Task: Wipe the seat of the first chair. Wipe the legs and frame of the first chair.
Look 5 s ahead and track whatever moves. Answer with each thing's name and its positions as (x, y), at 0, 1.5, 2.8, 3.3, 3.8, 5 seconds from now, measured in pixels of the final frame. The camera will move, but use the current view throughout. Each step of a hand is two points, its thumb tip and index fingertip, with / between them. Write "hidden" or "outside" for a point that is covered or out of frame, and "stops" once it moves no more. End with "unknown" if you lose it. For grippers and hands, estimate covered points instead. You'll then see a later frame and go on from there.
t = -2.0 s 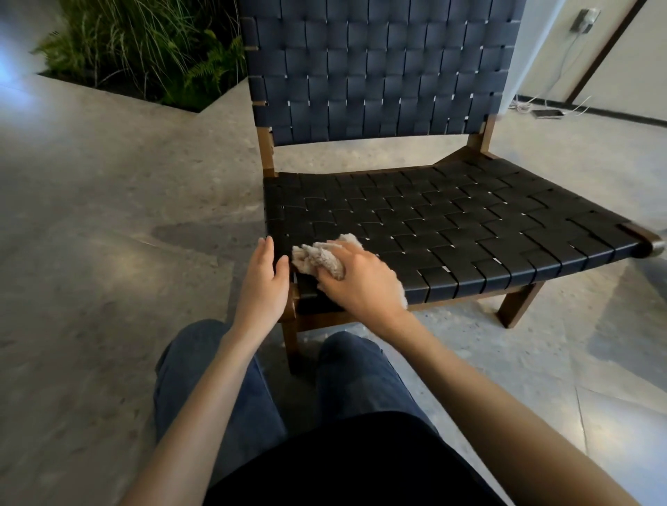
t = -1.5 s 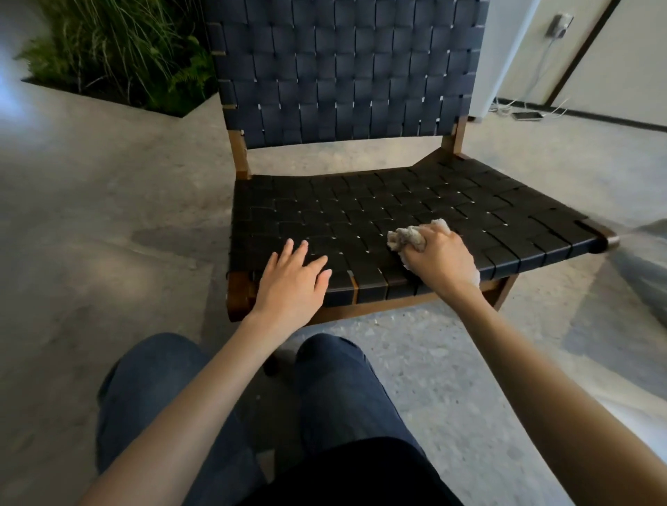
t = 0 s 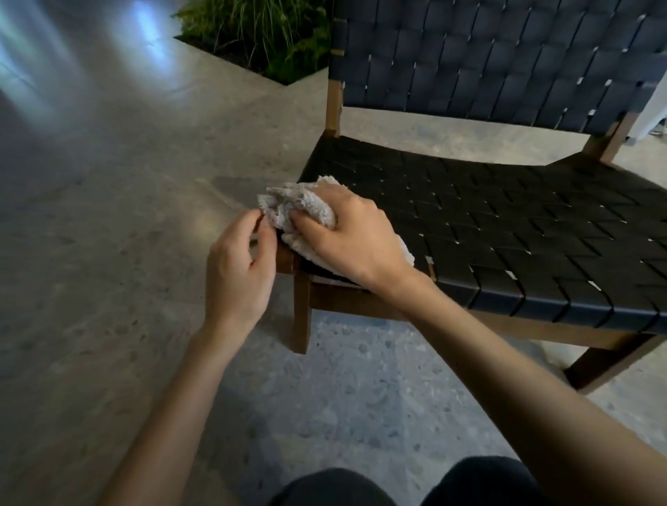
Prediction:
gray cleaning cloth: (307, 212) outside outside outside (551, 416) (317, 355)
left hand: (264, 219)/(278, 220) (586, 313)/(597, 285) outside (649, 335)/outside (560, 412)/(535, 359) (266, 369)/(274, 337)
right hand: (298, 207)/(290, 189) (647, 319)/outside outside outside (554, 395)/(562, 391) (381, 388)/(359, 350)

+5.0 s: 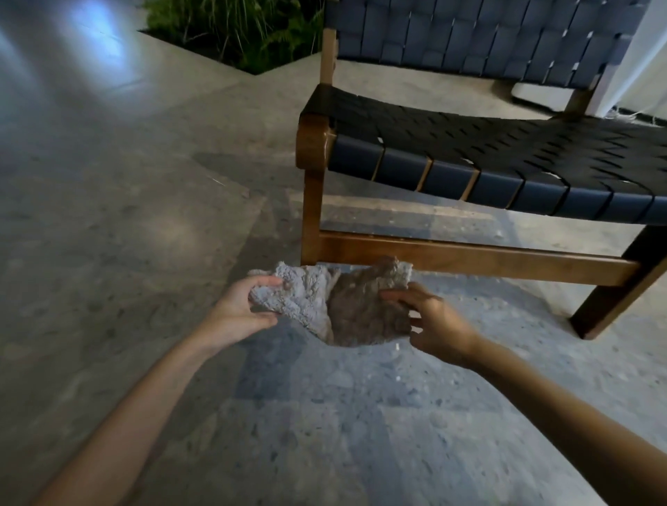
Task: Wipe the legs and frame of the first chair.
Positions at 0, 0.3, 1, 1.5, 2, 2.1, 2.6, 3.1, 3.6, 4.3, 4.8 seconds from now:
gray cleaning cloth: (333, 300) (327, 297) (328, 245) (316, 193) (316, 200) (316, 191) (321, 240) (312, 300) (330, 260) (358, 265) (407, 266)
left hand: (277, 319)/(284, 283) (260, 298)/(268, 281) (265, 225)/(266, 226) (313, 188)/(284, 151) (315, 196)/(304, 171) (319, 180)/(300, 150) (307, 249)/(311, 246) (304, 301)/(308, 289) (314, 275)/(313, 296) (358, 270)/(335, 265) (377, 267)/(371, 259)
right hand: (405, 330)/(379, 292) (390, 323)/(379, 285) (382, 235)/(379, 247) (326, 207)/(334, 166) (323, 226)/(332, 172) (324, 202)/(333, 157) (333, 255)/(318, 233) (330, 320)/(314, 291) (350, 277)/(348, 248) (355, 232)/(354, 232) (419, 268)/(423, 271)

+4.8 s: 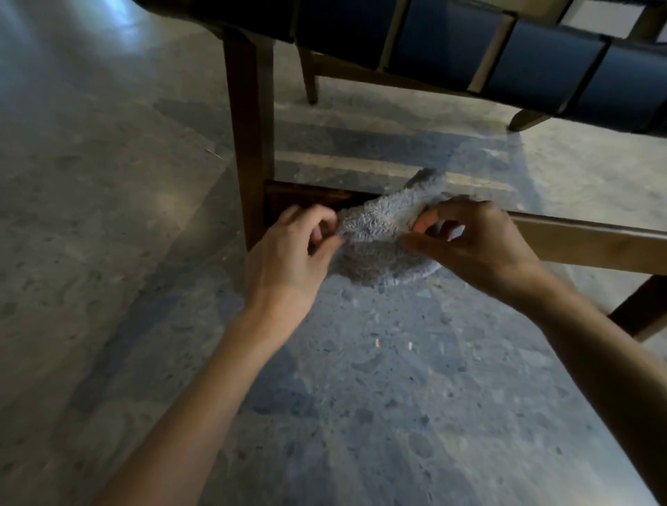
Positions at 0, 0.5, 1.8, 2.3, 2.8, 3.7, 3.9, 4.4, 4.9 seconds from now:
gray cleaning cloth: (386, 233) (385, 295) (347, 226) (350, 218) (462, 235) (580, 249) (472, 235) (339, 220) (484, 232)
left hand: (344, 234)/(337, 222) (344, 327)/(350, 235) (336, 226)/(326, 158) (304, 252)/(303, 190) (424, 251)/(443, 187) (535, 273)/(573, 209) (423, 272)/(440, 206) (293, 232)/(304, 188) (429, 254)/(450, 204)
right hand: (402, 236)/(409, 241) (408, 260)/(401, 243) (348, 242)/(352, 178) (353, 242)/(360, 188) (473, 261)/(485, 212) (574, 273)/(595, 218) (480, 258)/(491, 199) (347, 232)/(345, 173) (486, 245)/(501, 201)

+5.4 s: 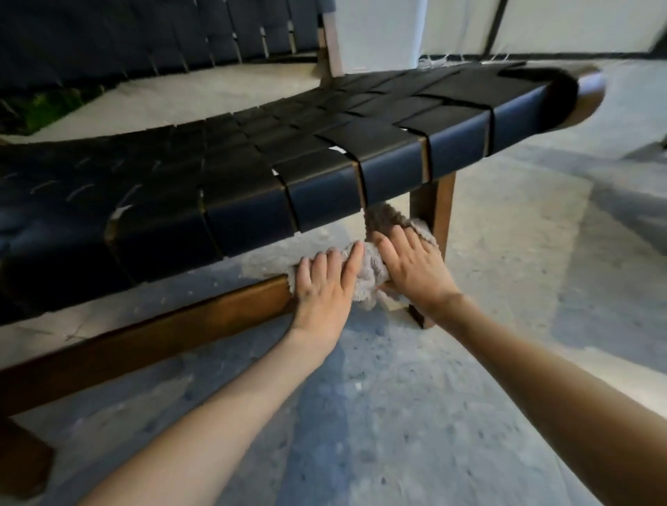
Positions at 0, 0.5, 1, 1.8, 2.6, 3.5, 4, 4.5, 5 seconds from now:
gray cleaning cloth: (368, 266) (414, 272) (459, 287) (437, 201) (447, 195) (429, 275) (430, 262) (427, 297) (427, 296)
left hand: (341, 294)/(354, 245) (367, 283)/(390, 261) (413, 246)/(410, 239) (423, 179)/(401, 153) (439, 155)/(436, 136) (437, 292)/(430, 260) (421, 275)/(431, 265) (427, 306)/(420, 287) (424, 299)/(417, 281)
right hand: (384, 283)/(380, 239) (452, 299)/(442, 286) (509, 278)/(512, 266) (468, 180)/(469, 145) (466, 153)/(447, 128) (439, 278)/(437, 238) (439, 265)/(432, 213) (433, 294)/(417, 265) (432, 292)/(418, 265)

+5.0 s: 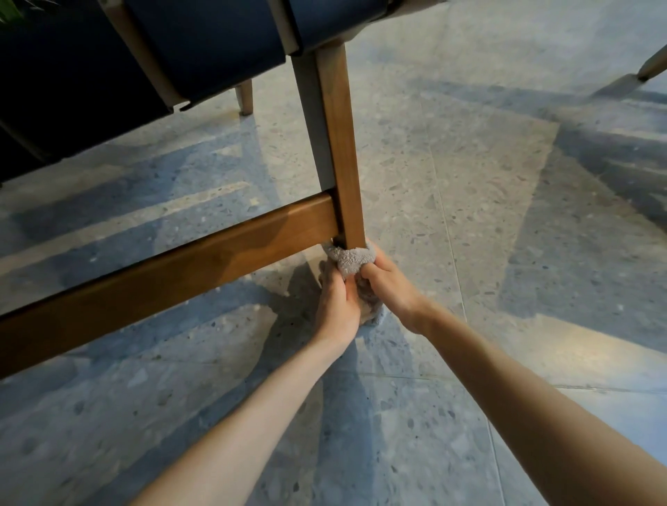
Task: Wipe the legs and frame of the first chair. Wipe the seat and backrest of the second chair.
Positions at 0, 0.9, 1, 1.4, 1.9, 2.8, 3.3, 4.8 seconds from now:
gray cleaning cloth: (353, 269) (495, 267) (550, 256) hidden hidden hidden hidden hidden
left hand: (351, 274)/(345, 252) (485, 227)/(487, 229) (530, 220)/(525, 213) unknown
right hand: (356, 265)/(338, 234) (523, 240)/(525, 214) (571, 222)/(581, 193) unknown

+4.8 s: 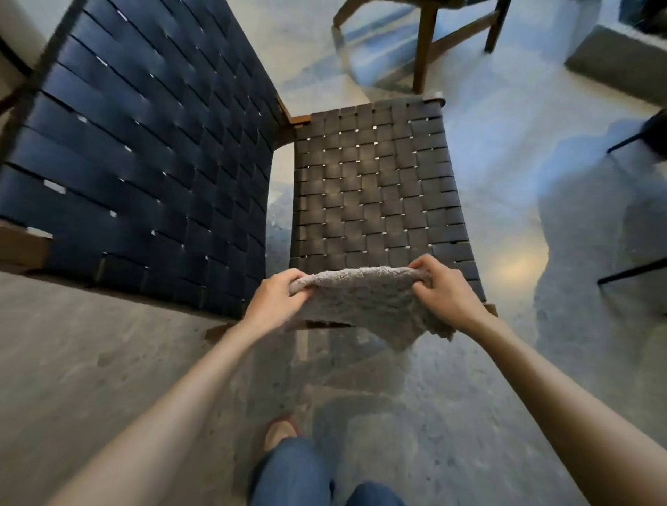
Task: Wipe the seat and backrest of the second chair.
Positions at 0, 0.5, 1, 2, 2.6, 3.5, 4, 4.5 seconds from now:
gray cleaning cloth: (367, 299) (368, 292) (374, 299) (351, 303) (409, 346) (477, 336) (458, 320) (468, 325)
left hand: (310, 288)/(313, 284) (340, 270)/(334, 247) (340, 277)/(342, 276) (336, 313)/(332, 292) (406, 352)/(403, 324) (397, 332)/(411, 307) (389, 327)/(409, 302) (385, 331)/(410, 305)
right hand: (413, 279)/(407, 272) (400, 272)/(399, 254) (421, 279)/(420, 273) (353, 277)/(361, 276) (420, 328)/(425, 328) (447, 338)/(449, 327) (444, 313)/(480, 299) (450, 325)/(463, 300)

